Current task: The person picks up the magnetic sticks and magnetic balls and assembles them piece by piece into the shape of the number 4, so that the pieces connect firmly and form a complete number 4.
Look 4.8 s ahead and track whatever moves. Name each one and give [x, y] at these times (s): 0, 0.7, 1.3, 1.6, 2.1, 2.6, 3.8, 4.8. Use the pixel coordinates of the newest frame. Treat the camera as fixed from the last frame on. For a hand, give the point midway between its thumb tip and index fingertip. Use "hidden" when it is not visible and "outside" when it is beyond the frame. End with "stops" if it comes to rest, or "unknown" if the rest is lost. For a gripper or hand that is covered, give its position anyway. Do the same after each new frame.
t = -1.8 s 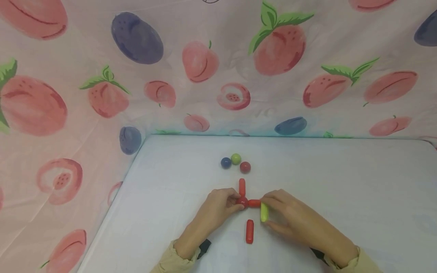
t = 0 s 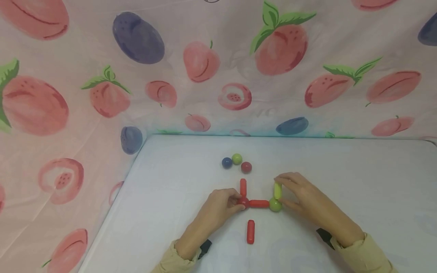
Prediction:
right hand: [278, 192] [278, 190] [274, 189] [274, 189] [274, 188] [271, 187] [254, 176] [246, 171]

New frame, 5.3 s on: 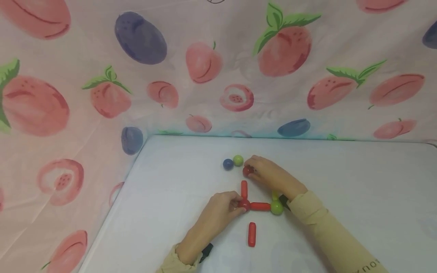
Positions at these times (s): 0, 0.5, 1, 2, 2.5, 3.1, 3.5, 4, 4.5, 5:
right hand: [247, 174] [245, 175] [245, 177] [243, 179] [243, 175] [242, 169] [241, 164] [239, 161] stops

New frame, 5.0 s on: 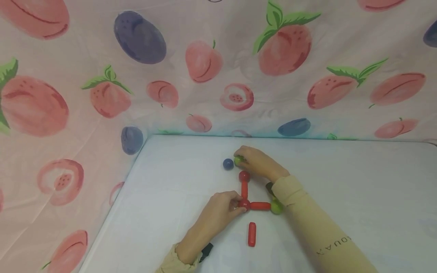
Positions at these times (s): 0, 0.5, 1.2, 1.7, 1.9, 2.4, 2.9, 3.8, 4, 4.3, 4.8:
green magnetic ball: [238, 161] [241, 161] [248, 162] [254, 165] [256, 167] [263, 171] [268, 173] [272, 175] stops
left hand: [246, 207] [247, 207] [245, 203] [251, 200] [255, 199] [266, 203] [274, 206] [281, 207] stops
right hand: [237, 162] [241, 162] [247, 164] [252, 167] [255, 170] [263, 173] [268, 175] [271, 176] stops

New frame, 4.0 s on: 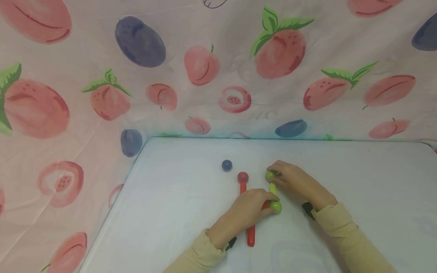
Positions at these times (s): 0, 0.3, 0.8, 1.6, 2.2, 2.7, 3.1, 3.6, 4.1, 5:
magnetic stick-and-ball assembly: [266, 205] [266, 205] [266, 204] [264, 203] [262, 200] [260, 200] stops
left hand: [279, 207] [279, 207] [279, 207] [277, 205] [275, 202] [270, 201] stops
right hand: [270, 177] [270, 176] [270, 176] [270, 176] [272, 181] [272, 189] [273, 197] [270, 206] [263, 219] [251, 237]

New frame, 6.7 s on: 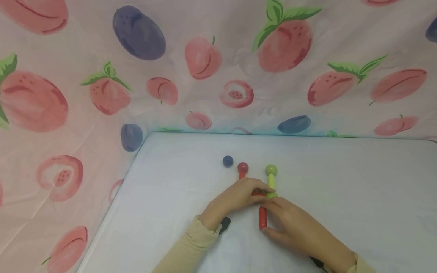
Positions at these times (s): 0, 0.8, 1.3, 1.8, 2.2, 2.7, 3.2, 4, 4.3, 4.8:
red magnetic stick: [263, 218] [271, 214] [272, 214] [271, 214] [271, 215] [271, 215] [271, 216] stops
right hand: [263, 216] [270, 215] [270, 215] [270, 214] [271, 215] [269, 202] [266, 186] [256, 172] [250, 167] [244, 166]

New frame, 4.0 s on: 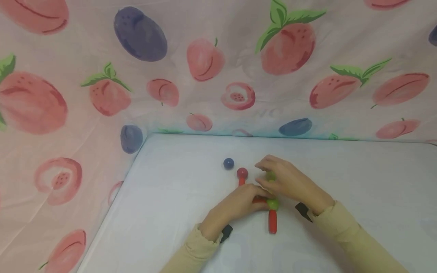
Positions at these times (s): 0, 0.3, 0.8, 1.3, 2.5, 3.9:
right hand: [257, 175] [252, 170] [245, 168] [239, 164] [230, 165] [237, 164]

